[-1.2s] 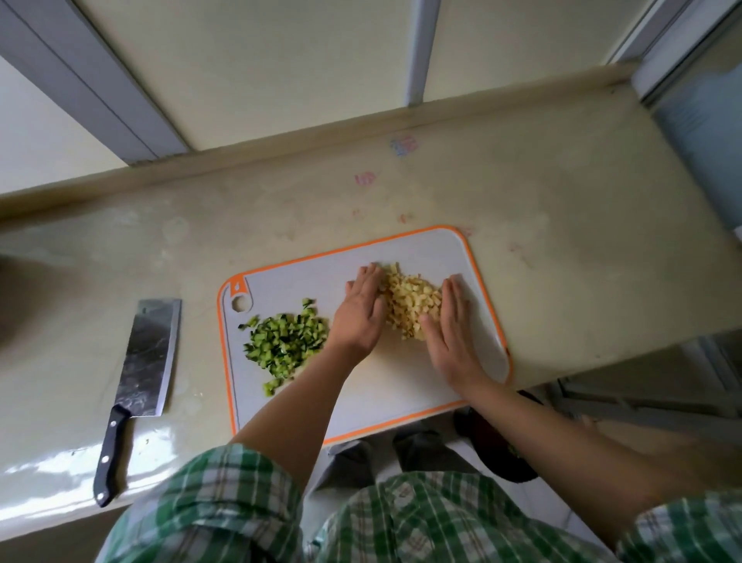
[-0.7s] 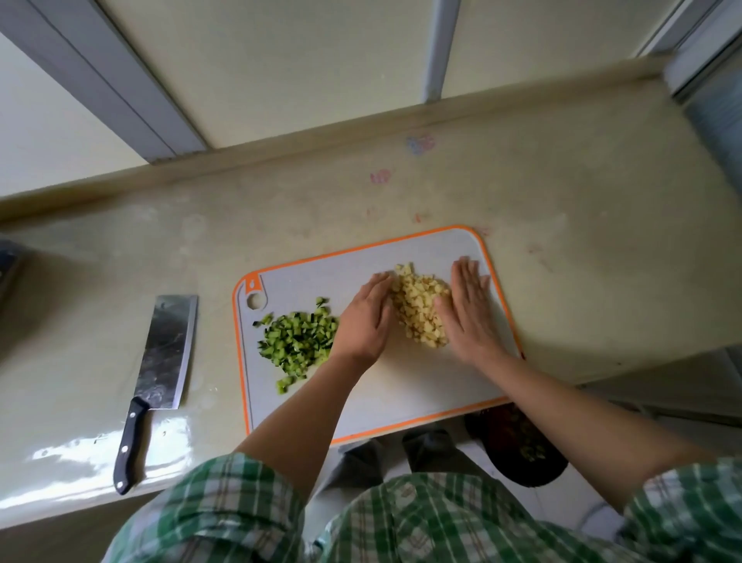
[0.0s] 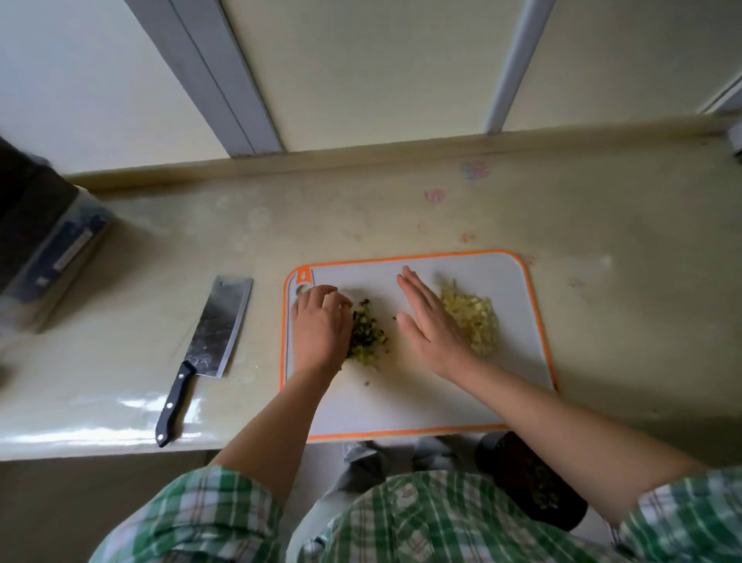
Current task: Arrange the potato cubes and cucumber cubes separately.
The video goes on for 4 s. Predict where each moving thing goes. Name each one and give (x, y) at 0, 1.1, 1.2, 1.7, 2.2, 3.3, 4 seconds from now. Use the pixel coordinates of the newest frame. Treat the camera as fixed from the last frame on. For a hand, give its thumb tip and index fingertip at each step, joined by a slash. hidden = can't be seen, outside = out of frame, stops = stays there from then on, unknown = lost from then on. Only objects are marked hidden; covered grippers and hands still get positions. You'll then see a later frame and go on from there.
green cucumber cubes: (363, 335) (323, 342) (324, 342) (325, 341) (332, 341) (334, 341) (317, 329)
left hand: (344, 307)/(345, 308) (312, 331)/(319, 309) (308, 330)/(318, 311) (305, 330)/(319, 313) (302, 331)/(312, 313) (314, 345)/(315, 343) (359, 350)/(360, 344)
right hand: (399, 311)/(400, 277) (321, 339)/(337, 302) (328, 339)/(339, 305) (333, 337)/(346, 298) (368, 325)/(378, 295) (360, 387)/(363, 385) (394, 323)/(399, 325)

